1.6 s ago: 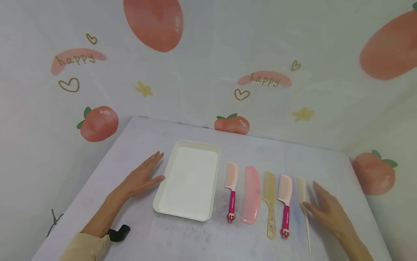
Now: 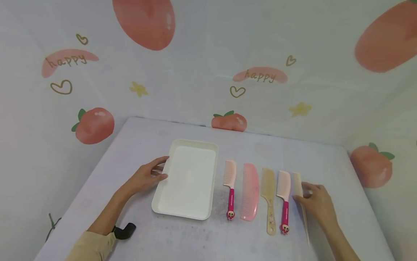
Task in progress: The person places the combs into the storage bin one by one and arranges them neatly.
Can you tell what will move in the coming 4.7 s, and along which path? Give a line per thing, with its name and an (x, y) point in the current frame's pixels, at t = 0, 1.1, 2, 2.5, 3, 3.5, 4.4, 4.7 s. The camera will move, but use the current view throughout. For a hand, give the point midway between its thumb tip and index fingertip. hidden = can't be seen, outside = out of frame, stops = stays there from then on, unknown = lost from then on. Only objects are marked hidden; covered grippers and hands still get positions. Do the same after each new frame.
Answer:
pale peach rat-tail comb: (301, 201) (305, 199) (290, 191) (267, 185) (248, 178) (231, 177) (198, 172) (189, 172)
right hand: (299, 193) (302, 189) (289, 182) (264, 176) (244, 171) (227, 167) (196, 163) (188, 164)

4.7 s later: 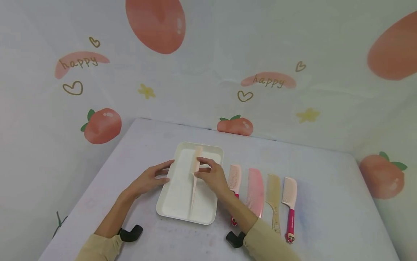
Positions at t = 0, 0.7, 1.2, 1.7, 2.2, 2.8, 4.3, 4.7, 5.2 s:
pale peach rat-tail comb: (195, 175) (184, 181) (182, 180) (180, 179) stops
right hand: (193, 167) (182, 172) (180, 171) (179, 171) (179, 173) (187, 171) (249, 173) (266, 178) (285, 184)

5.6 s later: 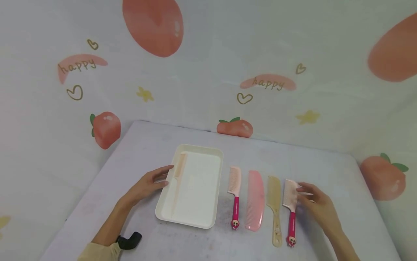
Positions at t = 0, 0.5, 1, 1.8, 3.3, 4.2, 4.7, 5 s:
pink comb with magenta cartoon handle: (292, 212) (292, 212) (292, 212) (292, 213) (272, 201) (242, 190) (227, 184) (218, 183)
right hand: (297, 190) (300, 198) (294, 198) (290, 198) (272, 182) (242, 172) (227, 166) (217, 166)

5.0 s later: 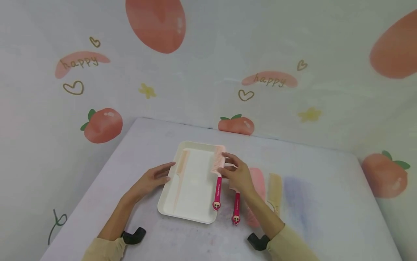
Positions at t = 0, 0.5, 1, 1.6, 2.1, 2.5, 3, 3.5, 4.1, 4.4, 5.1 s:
pink comb with magenta cartoon handle: (219, 178) (206, 177) (195, 177) (192, 178) stops
right hand: (218, 162) (204, 161) (193, 162) (191, 165) (190, 167) (190, 167) (198, 166) (219, 169) (251, 172) (261, 175) (281, 187)

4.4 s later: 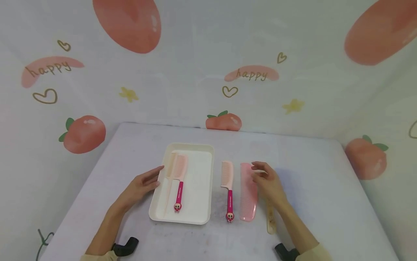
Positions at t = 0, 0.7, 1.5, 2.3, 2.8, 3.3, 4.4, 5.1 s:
tan comb with patterned handle: (269, 207) (269, 207) (268, 200) (270, 196) (270, 196) (265, 190) (221, 177) (197, 178)
right hand: (251, 170) (270, 181) (267, 188) (267, 184) (268, 184) (263, 180) (220, 167) (196, 169)

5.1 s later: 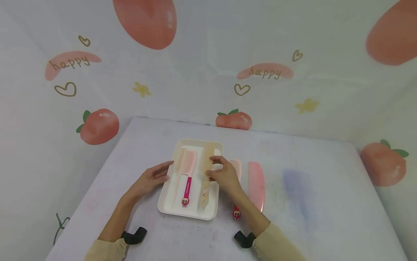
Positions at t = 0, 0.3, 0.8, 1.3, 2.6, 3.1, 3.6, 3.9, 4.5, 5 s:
tan comb with patterned handle: (207, 174) (204, 175) (199, 178) stops
right hand: (205, 166) (204, 165) (201, 169) (199, 172) (199, 174) (214, 175) (226, 175) (232, 175) (247, 177) (257, 183)

